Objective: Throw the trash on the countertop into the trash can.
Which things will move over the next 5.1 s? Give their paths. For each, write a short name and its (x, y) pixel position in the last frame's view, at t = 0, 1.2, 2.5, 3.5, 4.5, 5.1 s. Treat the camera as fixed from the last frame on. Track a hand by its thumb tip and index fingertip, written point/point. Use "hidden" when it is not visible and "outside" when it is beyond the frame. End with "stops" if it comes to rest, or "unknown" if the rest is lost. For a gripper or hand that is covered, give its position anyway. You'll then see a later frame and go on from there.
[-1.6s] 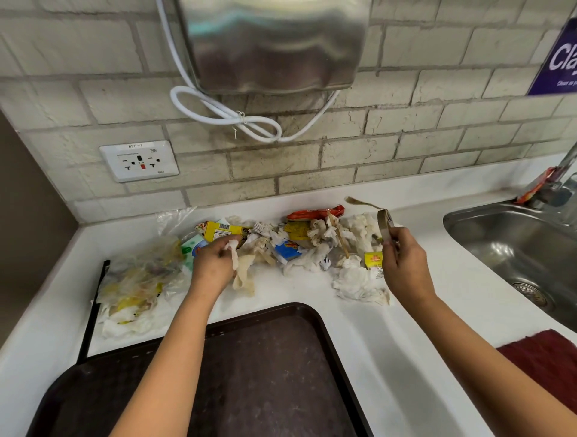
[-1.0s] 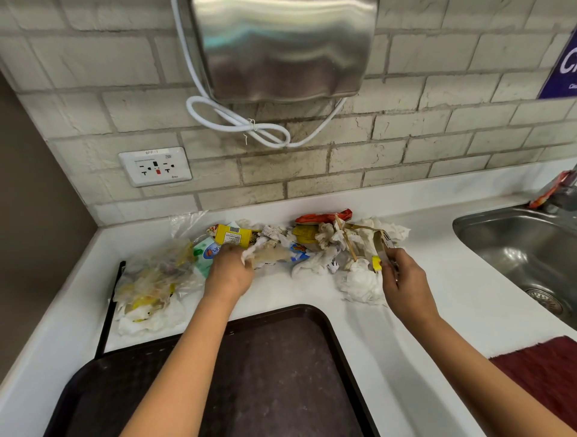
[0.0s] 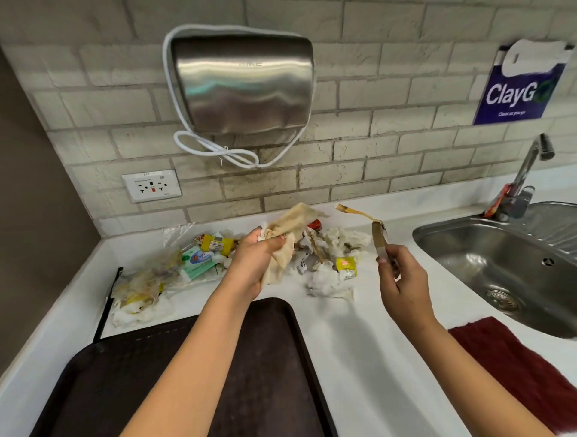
beige paper napkin: (285, 236) outside outside outside outside outside
brown paper strip with wrapper: (379, 234) outside outside outside outside hidden
left hand: (286, 242)/(288, 230) outside outside outside outside outside
right hand: (385, 259)/(380, 259) outside outside outside outside outside

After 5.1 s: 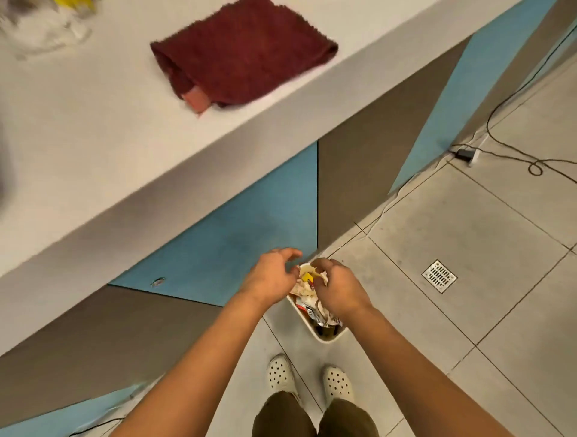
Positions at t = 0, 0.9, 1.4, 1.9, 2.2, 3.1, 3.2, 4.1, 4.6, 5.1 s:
crumpled white tissue: (45, 27) (45, 27) (45, 27) (45, 27) (37, 27) (57, 36) (57, 34) (43, 27) outside outside
crumpled white paper with black print: outside outside outside outside outside (7, 33) (10, 37) outside outside outside
left hand: (297, 266)/(301, 251) outside outside outside outside outside/(6, 25) outside/(12, 28) outside outside outside
right hand: (317, 275)/(311, 261) outside outside (15, 26)/(6, 23) (15, 38)/(5, 15) (48, 32)/(44, 33) (47, 33)/(45, 32) (39, 23)/(29, 23) outside outside

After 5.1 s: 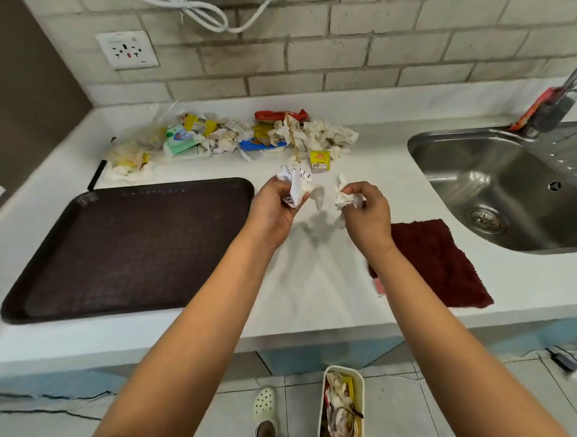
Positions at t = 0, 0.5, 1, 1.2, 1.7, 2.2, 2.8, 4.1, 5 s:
crumpled white tissue: (343, 197) (388, 297) (395, 409) (383, 419) (367, 428) (351, 412) (351, 412) hidden hidden
crumpled white paper with black print: (297, 184) (350, 334) (345, 415) (343, 414) (345, 401) (339, 394) (339, 394) hidden hidden
left hand: (293, 192)/(297, 179) (343, 334)/(359, 331) (339, 421)/(348, 410) (339, 417)/(348, 412) (345, 400)/(348, 398) (334, 408)/(331, 407) (352, 416)/(360, 412) (249, 190)/(256, 178) (227, 154)/(229, 135)
right hand: (344, 208)/(343, 196) (396, 322)/(392, 307) (395, 428)/(394, 416) (385, 428)/(384, 422) (363, 434)/(370, 427) outside/(356, 429) (380, 428)/(378, 412) (334, 217)/(327, 207) (314, 170)/(333, 168)

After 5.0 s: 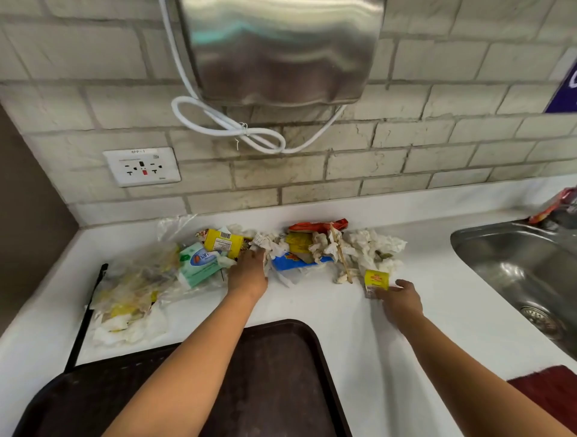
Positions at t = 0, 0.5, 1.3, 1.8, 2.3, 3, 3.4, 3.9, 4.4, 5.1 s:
small yellow packet: (376, 282) (381, 294) (384, 298) (386, 297) (387, 299) (387, 300) (398, 297) (435, 337) (412, 341) (421, 340)
wad of stained white tissues: (263, 247) (263, 256) (268, 269) (256, 290) (262, 295) (255, 287) (235, 263) (268, 267) (253, 295) (250, 252)
left hand: (262, 276)/(261, 250) (270, 283)/(263, 274) (253, 244)/(257, 236) (254, 280)/(254, 276) (245, 302)/(257, 293) (262, 308)/(263, 291) (223, 260)/(232, 244) (250, 250)/(255, 242) (258, 292)/(246, 273) (251, 248)/(250, 239)
right hand: (374, 292)/(391, 285) (384, 304)/(384, 301) (387, 305)/(389, 305) (389, 304)/(390, 301) (390, 305)/(390, 302) (390, 304)/(390, 304) (398, 306)/(398, 305) (426, 339)/(427, 334) (410, 341)/(410, 338) (417, 344)/(413, 335)

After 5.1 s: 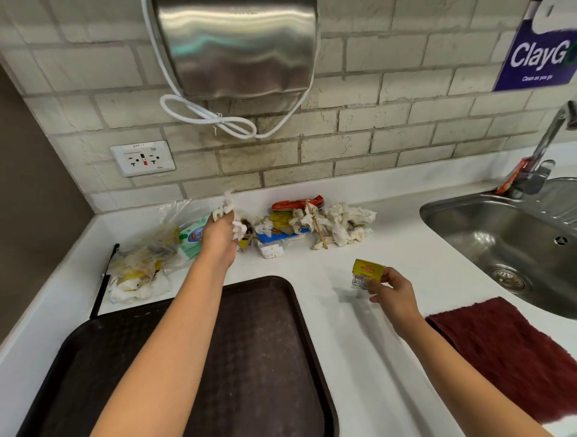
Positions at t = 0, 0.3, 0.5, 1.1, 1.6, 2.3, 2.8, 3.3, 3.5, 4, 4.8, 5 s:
small yellow packet: (367, 273) (393, 284) (438, 302) outside outside outside outside hidden hidden hidden hidden hidden
wad of stained white tissues: (231, 217) (273, 212) (344, 260) outside outside outside outside stops
left hand: (233, 214)/(232, 209) (284, 213)/(289, 210) (359, 261)/(364, 256) outside outside outside outside outside outside outside (376, 306)/(380, 296) (319, 275)/(323, 265)
right hand: (372, 284)/(368, 276) (399, 293)/(396, 289) (440, 304)/(440, 300) outside outside outside outside outside outside outside (450, 331)/(441, 328) (415, 299)/(405, 296)

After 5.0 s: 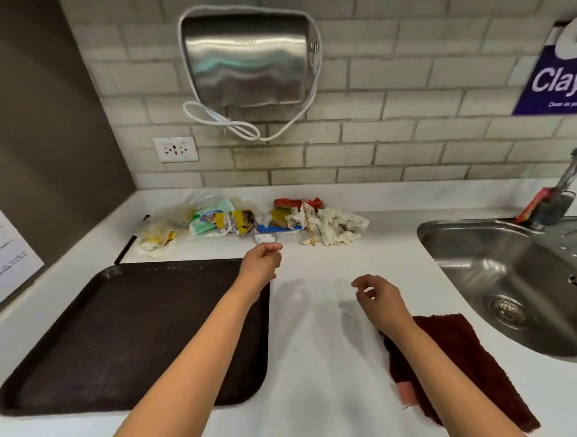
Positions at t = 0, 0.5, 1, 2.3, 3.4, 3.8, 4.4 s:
small white label scrap: (264, 238) (265, 236) (267, 246) (267, 245) (349, 303) outside outside
crumpled tissue with wooden stick: (327, 226) (327, 226) (325, 220) (334, 251) (405, 324) outside outside
left hand: (278, 254)/(283, 246) (258, 237)/(264, 227) (265, 240)/(267, 237) (261, 241)/(265, 238) (343, 302)/(346, 299) outside outside
right hand: (362, 292)/(352, 287) (321, 245)/(316, 240) (310, 225)/(305, 230) (326, 261)/(342, 247) (405, 330)/(400, 318) outside outside

